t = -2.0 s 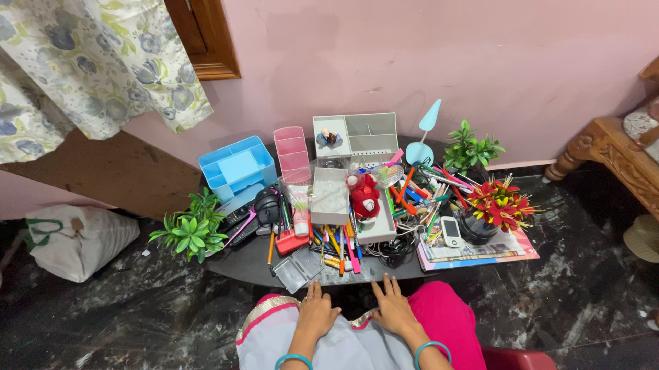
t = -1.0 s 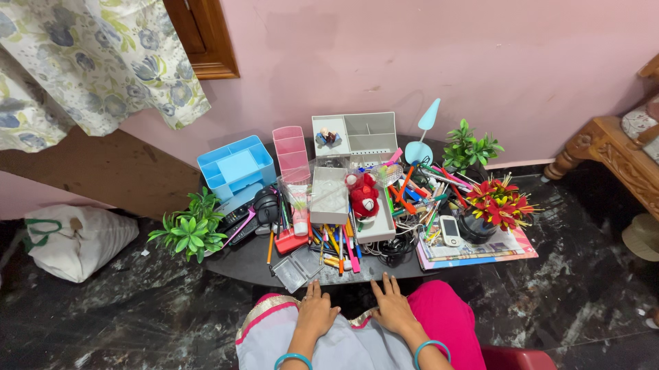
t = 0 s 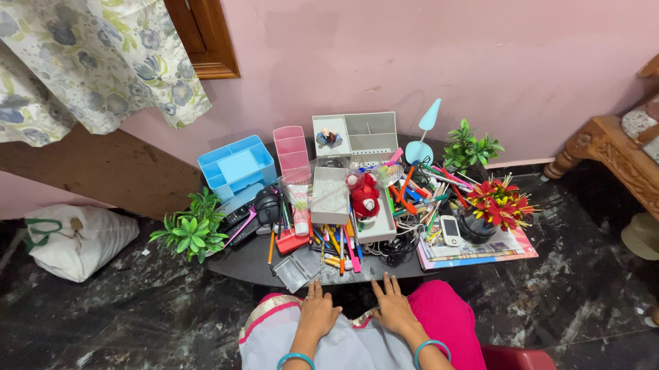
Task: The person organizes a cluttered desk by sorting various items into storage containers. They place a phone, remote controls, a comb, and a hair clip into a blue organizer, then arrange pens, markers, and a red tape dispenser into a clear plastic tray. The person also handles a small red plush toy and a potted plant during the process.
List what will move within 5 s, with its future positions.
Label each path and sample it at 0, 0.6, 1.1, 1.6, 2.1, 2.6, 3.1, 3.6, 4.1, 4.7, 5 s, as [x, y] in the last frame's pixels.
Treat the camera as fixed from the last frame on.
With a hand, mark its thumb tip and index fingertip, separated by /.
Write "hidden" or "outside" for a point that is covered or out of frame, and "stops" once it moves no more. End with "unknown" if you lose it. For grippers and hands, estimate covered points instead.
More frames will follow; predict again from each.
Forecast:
left hand: [341, 310]/[327, 298] [279, 236]/[254, 224] [222, 200]/[194, 195] [254, 173]/[227, 166] [296, 158]/[285, 159] [381, 144]/[366, 125] [447, 147]/[436, 121] [474, 185]/[463, 161] [460, 232]/[446, 203] [429, 253]/[413, 224] [394, 258]/[374, 232]
right hand: [374, 316]/[374, 280] [348, 247]/[347, 232] [275, 199]/[278, 166] [302, 158]/[314, 135] [336, 147]/[347, 143] [408, 129]/[427, 109] [456, 137]/[479, 120] [501, 176]/[520, 171] [493, 206]/[520, 202] [426, 251]/[446, 244] [395, 250]/[412, 226]

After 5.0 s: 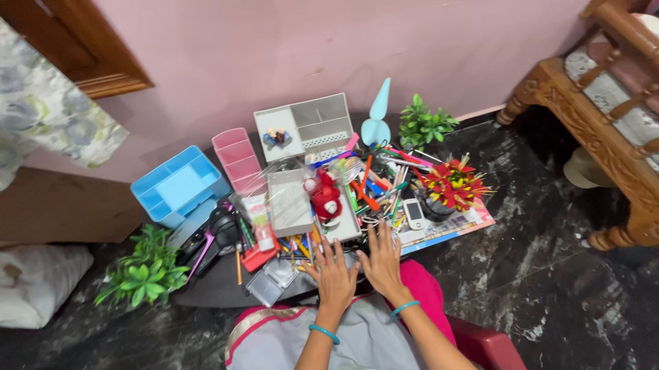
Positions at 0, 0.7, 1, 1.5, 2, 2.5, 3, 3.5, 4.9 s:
clear plastic tray: [273, 194] [273, 194] [273, 194] [273, 194] [273, 194] [270, 206] [319, 241] [379, 189] [374, 175]
left hand: [359, 263]/[335, 240] [246, 267]/[210, 261] [223, 262]/[184, 262] [196, 237]/[155, 239] [266, 212]/[243, 201] [242, 237]/[219, 231] [283, 270]/[268, 258] [362, 219]/[341, 205] [465, 174]/[448, 150]
right hand: [359, 252]/[373, 225] [282, 260]/[281, 229] [257, 261]/[258, 228] [245, 229]/[252, 193] [281, 206]/[292, 179] [286, 240]/[289, 223] [336, 272]/[338, 256] [385, 223]/[395, 210] [440, 155]/[436, 153]

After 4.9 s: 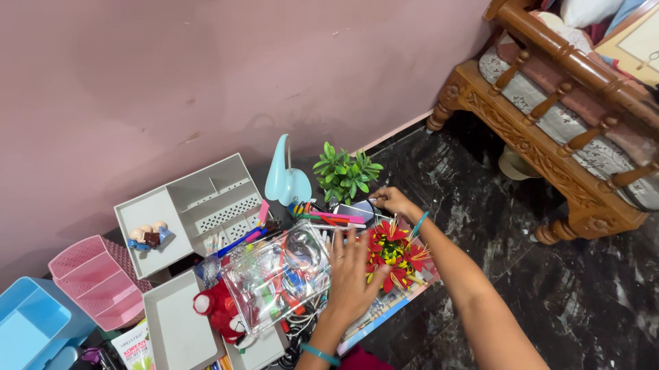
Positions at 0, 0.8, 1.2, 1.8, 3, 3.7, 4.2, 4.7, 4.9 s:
large black smartphone: [354, 213] [358, 205] [357, 201] [291, 231] [247, 285] outside outside [94, 359] [95, 359]
dark teal smartphone: hidden hidden hidden [368, 212] [342, 231] outside outside outside outside
slim black smartphone: hidden hidden hidden hidden [354, 214] outside outside [7, 291] [13, 293]
left hand: [389, 265]/[364, 230] [401, 260]/[382, 239] [358, 213]/[346, 186] [292, 232]/[285, 224] [240, 286]/[233, 271] outside outside outside outside
right hand: [368, 201]/[364, 197] [376, 190]/[372, 183] [370, 199]/[356, 187] [377, 225]/[375, 196] [378, 242]/[369, 207] outside outside [13, 305]/outside [5, 310]/outside

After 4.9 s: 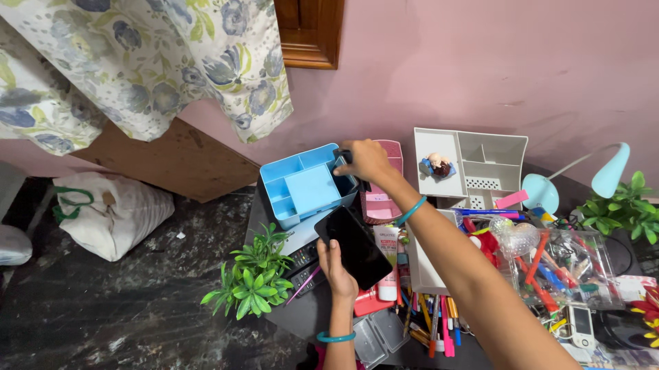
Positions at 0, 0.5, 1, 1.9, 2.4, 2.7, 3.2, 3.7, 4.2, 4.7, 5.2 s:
large black smartphone: [353, 248] [354, 248] [353, 251] [357, 248] [359, 173] [349, 170] [341, 175] stops
slim black smartphone: [350, 164] [391, 171] [415, 182] [407, 173] stops
rounded silver-grey remote: [301, 235] [301, 235] [301, 235] [301, 235] [301, 235] [301, 235] [301, 235] [308, 231] [311, 229] [351, 215] [344, 161]
left hand: [332, 241]/[332, 227] [333, 244]/[331, 228] [331, 245]/[330, 230] [332, 243]/[335, 224] [314, 254]/[321, 230] [300, 262]/[300, 242] [297, 264]/[294, 249] [289, 267]/[288, 247] [290, 266]/[286, 254] [340, 243]/[330, 232] [304, 253]/[317, 236]
right hand: [339, 173]/[340, 153] [395, 165]/[390, 158] [411, 163]/[411, 158] [366, 197]/[368, 181] [376, 157]/[379, 146] [364, 161]/[371, 158] [347, 178]/[357, 165] [318, 223]/[338, 223] [329, 224]/[342, 217] [366, 199]/[370, 171] [353, 197]/[353, 189]

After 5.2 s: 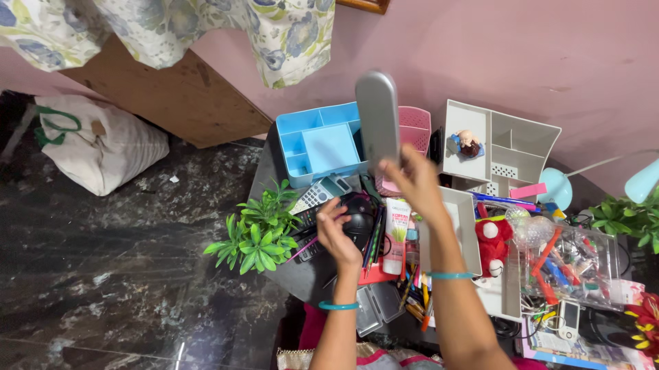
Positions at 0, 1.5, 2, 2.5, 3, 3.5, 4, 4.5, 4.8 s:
rounded silver-grey remote: [378, 123] [357, 99] stops
white remote with display: [319, 193] [319, 193] [327, 194] [367, 183] [335, 106] [335, 113] stops
left hand: [320, 216]/[334, 200] [302, 225]/[298, 211] [304, 224]/[297, 214] [308, 224]/[302, 212] [310, 223]/[304, 210] [308, 223]/[303, 209] [301, 227]/[300, 211] [289, 236]/[299, 218] [287, 237]/[294, 219]
right hand: [384, 165]/[384, 156] [334, 190]/[350, 189] [352, 196]/[363, 191] [398, 182]/[402, 173] [349, 93]/[345, 84] [346, 107]/[341, 98] [363, 225]/[365, 210] [324, 216]/[326, 204] [313, 230]/[309, 209]

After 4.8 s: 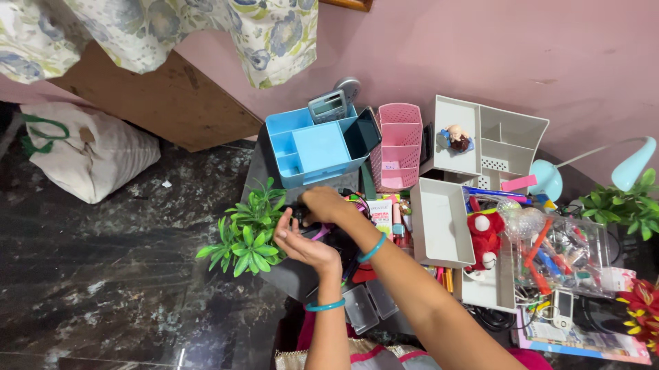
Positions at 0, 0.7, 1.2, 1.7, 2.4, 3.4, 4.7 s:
black remote with red button: [304, 213] [354, 190] [335, 177] [281, 99] [270, 112] stops
black remote control: [305, 251] [305, 251] [305, 251] [305, 251] [305, 251] [336, 203] [320, 104]
left hand: [281, 232]/[288, 214] [331, 215]/[326, 191] [312, 222]/[312, 196] [296, 222]/[298, 199] [284, 239]/[287, 220] [302, 218]/[303, 212] [306, 213]/[303, 196]
right hand: [308, 226]/[304, 205] [377, 181]/[385, 155] [338, 198]/[341, 160] [270, 119]/[291, 91] [312, 188]/[311, 181] [359, 205]/[345, 185] [341, 99]/[343, 81]

